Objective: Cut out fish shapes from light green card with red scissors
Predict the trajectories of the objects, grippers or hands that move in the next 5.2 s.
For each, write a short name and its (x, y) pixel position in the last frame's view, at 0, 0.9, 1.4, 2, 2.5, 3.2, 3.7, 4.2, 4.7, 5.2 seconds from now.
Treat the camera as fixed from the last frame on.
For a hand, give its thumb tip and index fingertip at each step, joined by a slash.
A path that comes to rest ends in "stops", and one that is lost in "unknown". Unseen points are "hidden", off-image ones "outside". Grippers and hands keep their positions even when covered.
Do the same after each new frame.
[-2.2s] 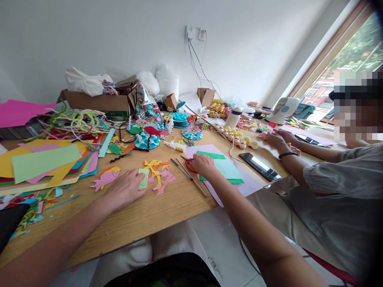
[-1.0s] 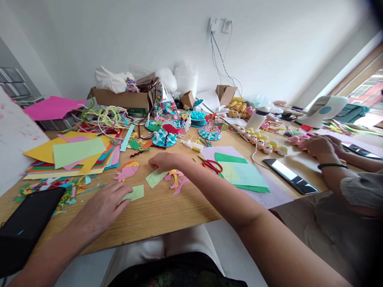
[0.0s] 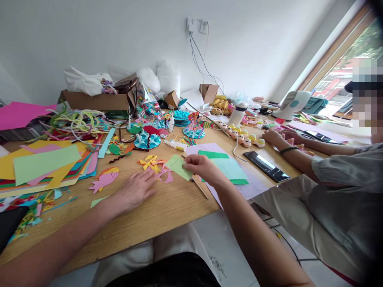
smaller light green card with fish drawing: (180, 167) (168, 203) (165, 201) stops
clear pen with black grip: (175, 167) (179, 168) (198, 180) (182, 213) (181, 216) stops
left hand: (154, 188)/(158, 177) (158, 218)/(166, 213) (142, 211)/(152, 207) (149, 223)/(158, 211) (155, 223)/(160, 210) stops
right hand: (182, 167)/(186, 168) (179, 168)/(177, 165) (190, 177)/(184, 169) (168, 203)/(168, 205) (169, 208)/(168, 210) stops

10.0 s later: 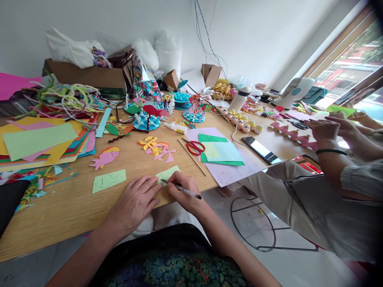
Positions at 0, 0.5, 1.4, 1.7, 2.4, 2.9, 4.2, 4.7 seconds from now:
smaller light green card with fish drawing: (168, 175) (168, 175) (168, 175) (168, 175) (168, 175) (169, 176) (175, 166) (175, 166)
clear pen with black grip: (182, 188) (181, 188) (198, 172) (187, 148) (175, 141) stops
left hand: (156, 196)/(162, 186) (156, 197)/(162, 186) (155, 195)/(162, 187) (154, 195)/(163, 186) (100, 174)/(103, 171) (86, 166)/(93, 165) (89, 189)/(98, 182) (98, 185)/(104, 179)
right hand: (170, 185)/(169, 187) (170, 184)/(169, 187) (181, 165)/(181, 165) (187, 140)/(179, 139) (172, 137)/(169, 136) (177, 174)/(170, 169) (187, 144)/(186, 146) (172, 141)/(169, 138)

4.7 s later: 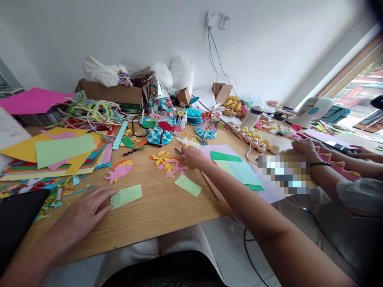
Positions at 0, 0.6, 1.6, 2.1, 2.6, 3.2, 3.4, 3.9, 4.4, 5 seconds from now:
larger light green card with fish drawing: (126, 196) (126, 196) (137, 206) (141, 204) (145, 202) stops
clear pen with black grip: (186, 157) (212, 167) (150, 207) (156, 197) (159, 193) (161, 217) (160, 217) (158, 220) stops
left hand: (110, 200)/(116, 193) (115, 198)/(117, 189) (121, 199)/(119, 199) (114, 208)/(116, 202) (130, 215)/(135, 210) (128, 218)/(135, 212) stops
right hand: (185, 158)/(181, 154) (203, 171)/(206, 159) (151, 212)/(141, 203) (155, 202)/(147, 195) (154, 200)/(151, 193) (148, 213)/(146, 214) (147, 213)/(146, 214) (146, 215)/(144, 218) stops

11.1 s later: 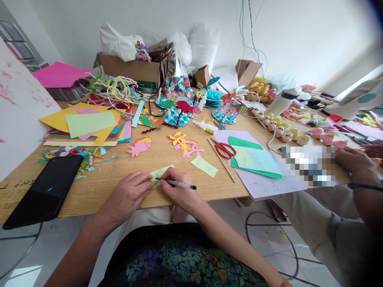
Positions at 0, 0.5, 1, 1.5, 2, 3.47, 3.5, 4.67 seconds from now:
larger light green card with fish drawing: (161, 175) (161, 175) (161, 175) (161, 175) (161, 175) (161, 175) (161, 175) (165, 167)
clear pen with black grip: (176, 183) (176, 183) (177, 183) (176, 184) (176, 183) (214, 134) (214, 134) (220, 150)
right hand: (163, 181)/(161, 183) (163, 181)/(161, 184) (163, 181)/(162, 184) (163, 181)/(162, 184) (163, 180)/(162, 183) (214, 137)/(211, 137) (214, 137)/(210, 137) (175, 168)/(178, 164)

